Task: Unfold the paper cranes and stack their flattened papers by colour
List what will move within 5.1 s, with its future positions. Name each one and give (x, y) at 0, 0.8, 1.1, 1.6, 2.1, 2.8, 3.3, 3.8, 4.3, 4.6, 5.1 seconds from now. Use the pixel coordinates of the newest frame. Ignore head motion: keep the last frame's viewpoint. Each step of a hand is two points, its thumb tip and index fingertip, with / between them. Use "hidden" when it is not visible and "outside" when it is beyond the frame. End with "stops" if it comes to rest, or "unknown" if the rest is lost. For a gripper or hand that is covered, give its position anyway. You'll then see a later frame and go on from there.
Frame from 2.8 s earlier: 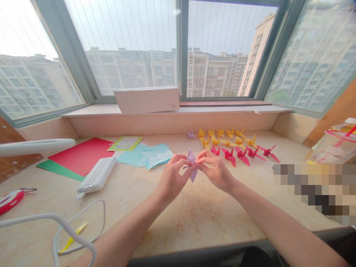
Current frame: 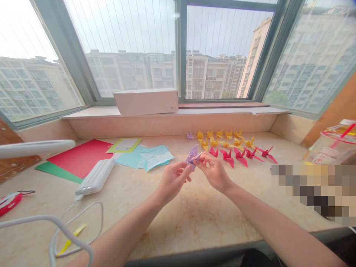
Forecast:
purple paper crane: (193, 157) (192, 164) (190, 166) (185, 162) (189, 158) (182, 166) (182, 165) (180, 165) (186, 159) (187, 159) (185, 161)
left hand: (193, 167)/(194, 171) (188, 165)/(190, 163) (187, 165)/(189, 168) (180, 163)/(183, 164) (184, 164)/(185, 163) (174, 153)/(176, 161) (175, 154)/(177, 162) (174, 153)/(176, 161) (170, 151)/(172, 152) (185, 162)/(187, 163) (181, 161)/(183, 164)
right hand: (194, 162)/(192, 163) (195, 162)/(193, 163) (195, 164)/(194, 165) (193, 160)/(189, 167) (193, 159)/(189, 167) (189, 168)/(189, 180) (189, 168)/(188, 179) (188, 170)/(188, 180) (190, 163)/(187, 171) (190, 163)/(185, 170) (191, 162)/(187, 172)

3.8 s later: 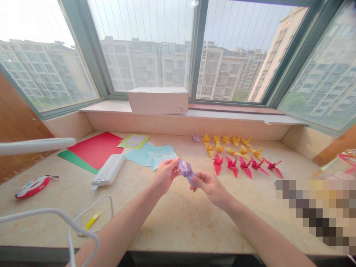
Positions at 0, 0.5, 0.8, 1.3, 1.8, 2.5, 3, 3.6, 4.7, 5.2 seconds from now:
purple paper crane: (186, 171) (192, 164) (193, 165) (191, 167) (193, 171) (194, 170) (195, 171) (193, 168) (195, 172) (201, 170)
left hand: (182, 158)/(182, 166) (178, 156)/(179, 155) (191, 168)/(193, 169) (187, 166)/(188, 169) (190, 171)/(193, 173) (193, 175)/(194, 173) (192, 172)/(193, 171) (190, 169)/(190, 169) (196, 175)/(195, 179) (198, 178)/(197, 182)
right hand: (193, 178)/(193, 186) (196, 169)/(192, 176) (195, 171)/(190, 175) (197, 169)/(192, 177) (193, 179)/(191, 166) (196, 174)/(194, 170) (197, 171)/(197, 174) (199, 171)/(194, 167) (201, 165)/(197, 167) (209, 160)/(208, 158)

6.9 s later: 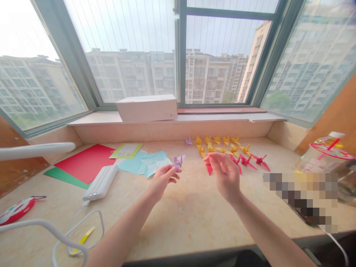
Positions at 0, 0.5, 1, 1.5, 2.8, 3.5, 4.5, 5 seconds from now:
purple paper crane: (178, 162) (177, 160) (189, 150) (189, 147) (191, 148) (191, 151) stops
light blue creased paper: (156, 162) (156, 162) (156, 162) (156, 162) (156, 162) (159, 161) (171, 163) (183, 175)
left hand: (178, 167)/(180, 170) (180, 165)/(174, 165) (191, 155)/(190, 154) (193, 152)/(191, 150) (192, 154)/(189, 145) (158, 172)/(159, 168) (171, 169)/(170, 172) (179, 177)/(182, 174)

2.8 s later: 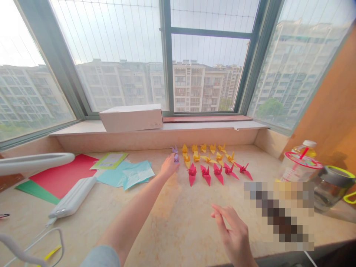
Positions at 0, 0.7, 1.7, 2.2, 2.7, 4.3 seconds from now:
light blue creased paper: (138, 174) (141, 173) (149, 175) (158, 189) stops
light blue creased paper: hidden hidden hidden (147, 174) (138, 191) (120, 190)
left hand: (177, 165)/(176, 155) (140, 184)/(141, 180) (151, 182)/(151, 185) (156, 191)/(160, 187) (147, 176)/(144, 184) (144, 183)/(150, 183)
right hand: (217, 216)/(212, 209) (219, 211)/(216, 205) (167, 192)/(167, 183) (169, 184)/(169, 181) (173, 181)/(173, 184) (178, 183)/(175, 183)

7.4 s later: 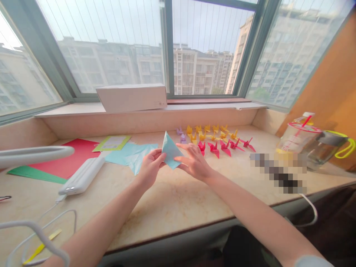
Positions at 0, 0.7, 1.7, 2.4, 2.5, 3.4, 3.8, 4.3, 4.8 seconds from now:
light blue creased paper: (171, 151) (172, 151) (171, 162) (173, 157) (174, 157) (173, 162) (173, 163) (178, 160) (172, 160)
left hand: (167, 153)/(167, 150) (174, 159)/(174, 156) (173, 158)/(173, 156) (175, 160)/(176, 159) (174, 159)/(175, 159) (173, 164)/(181, 159) (168, 166)/(175, 152) (166, 156)/(175, 150) (172, 157)/(169, 150)
right hand: (177, 164)/(173, 161) (181, 156)/(181, 149) (173, 167)/(171, 156) (174, 166)/(173, 159) (175, 165)/(174, 159) (172, 172)/(172, 153) (177, 165)/(174, 152) (187, 156)/(182, 154) (182, 158)/(177, 154)

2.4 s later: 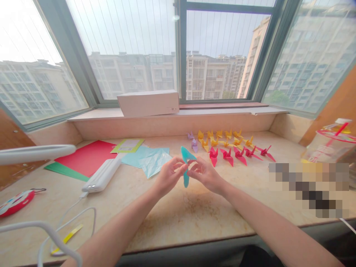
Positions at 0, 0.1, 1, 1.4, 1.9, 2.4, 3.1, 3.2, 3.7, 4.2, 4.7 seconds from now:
light blue creased paper: (186, 163) (186, 163) (185, 168) (185, 169) (191, 166) (185, 166) (181, 159) (181, 159) (191, 164) (191, 162) (193, 170)
left hand: (188, 166)/(188, 165) (187, 165)/(188, 165) (186, 170)/(194, 165) (180, 171)/(187, 158) (180, 161)/(188, 156) (185, 163)/(181, 156) (184, 160)/(182, 166) (184, 161)/(181, 168) (190, 167)/(193, 175) (185, 161)/(187, 167) (189, 166)/(193, 164)
right hand: (187, 173)/(185, 164) (188, 171)/(187, 165) (184, 178)/(185, 158) (190, 171)/(187, 158) (200, 163)/(194, 160) (194, 164)/(189, 159) (193, 170)/(188, 163) (193, 171)/(188, 166) (196, 162)/(196, 164) (196, 162)/(197, 152) (194, 166)/(193, 156)

